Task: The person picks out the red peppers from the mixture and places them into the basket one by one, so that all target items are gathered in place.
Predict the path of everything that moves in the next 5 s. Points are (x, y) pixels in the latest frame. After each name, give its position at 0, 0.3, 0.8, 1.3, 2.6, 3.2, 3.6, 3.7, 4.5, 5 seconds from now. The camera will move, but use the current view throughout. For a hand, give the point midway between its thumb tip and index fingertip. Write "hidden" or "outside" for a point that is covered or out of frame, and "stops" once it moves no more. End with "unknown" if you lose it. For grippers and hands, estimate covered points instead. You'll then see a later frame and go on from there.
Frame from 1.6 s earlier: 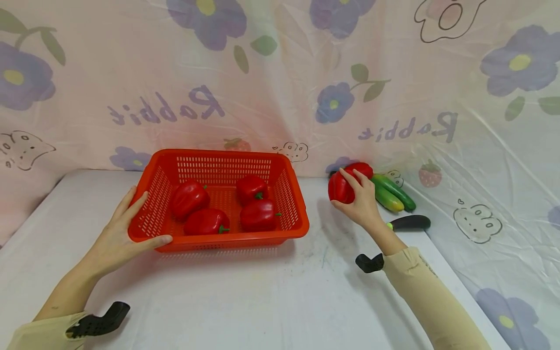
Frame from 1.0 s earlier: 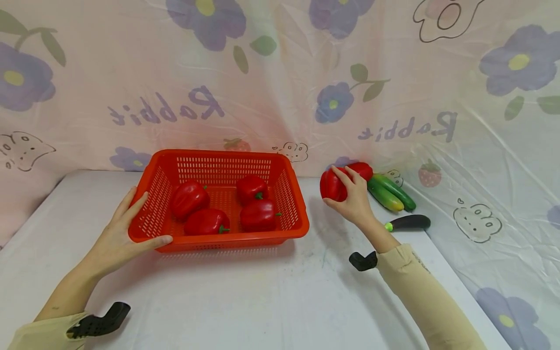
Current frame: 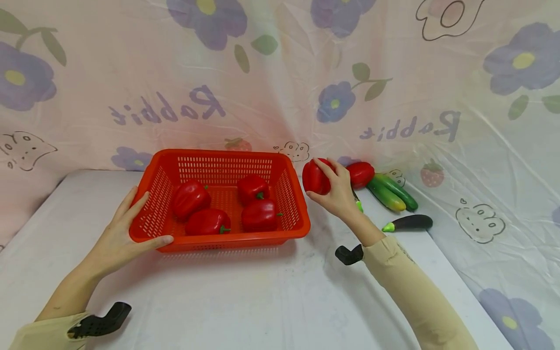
red bell pepper: (317, 177) (313, 174) (306, 171) (296, 170) (271, 181) (256, 186) (252, 188) (251, 189) (244, 192) (231, 193)
right hand: (314, 177) (310, 174) (303, 170) (293, 169) (266, 179) (254, 185) (247, 188) (246, 189) (238, 193) (238, 195)

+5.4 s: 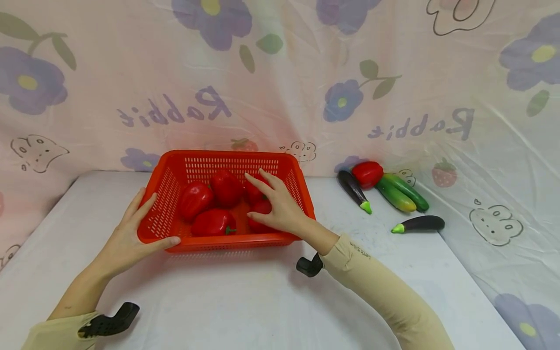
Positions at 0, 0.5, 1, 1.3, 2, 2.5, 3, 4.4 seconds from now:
right hand: (248, 196) (256, 192) (267, 189) (274, 187) (288, 181) (297, 177) (302, 175) (325, 174)

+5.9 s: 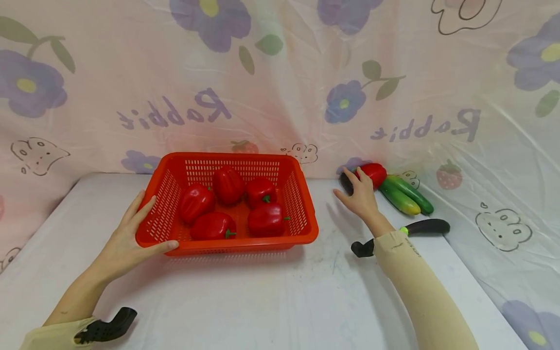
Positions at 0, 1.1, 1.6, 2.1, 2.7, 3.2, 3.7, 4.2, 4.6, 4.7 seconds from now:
right hand: (343, 180) (359, 178) (365, 176) (369, 175) (370, 173) (371, 173) (373, 176) stops

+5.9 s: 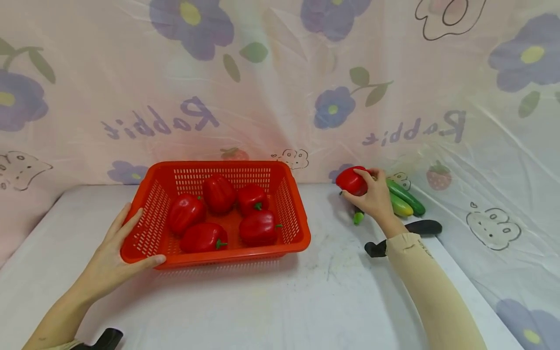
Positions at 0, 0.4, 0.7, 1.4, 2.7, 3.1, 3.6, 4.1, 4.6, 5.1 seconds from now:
red bell pepper: (353, 181) (346, 180) (344, 182) (338, 180) (321, 174) (315, 175) (307, 176) (298, 177) (287, 182) (272, 191)
right hand: (354, 182) (345, 184) (343, 184) (338, 184) (322, 179) (316, 181) (307, 183) (299, 184) (288, 189) (274, 195)

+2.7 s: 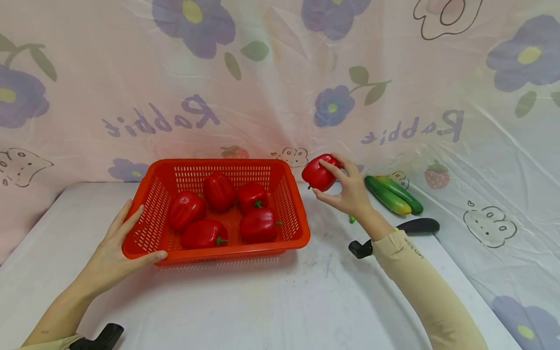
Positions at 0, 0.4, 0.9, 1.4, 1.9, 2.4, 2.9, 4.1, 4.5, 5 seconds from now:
red bell pepper: (320, 172) (315, 173) (307, 174) (298, 175) (287, 180) (272, 188) (257, 193) (228, 210) stops
right hand: (321, 178) (315, 179) (307, 181) (299, 181) (288, 186) (274, 193) (260, 196) (247, 197) (254, 197) (264, 198)

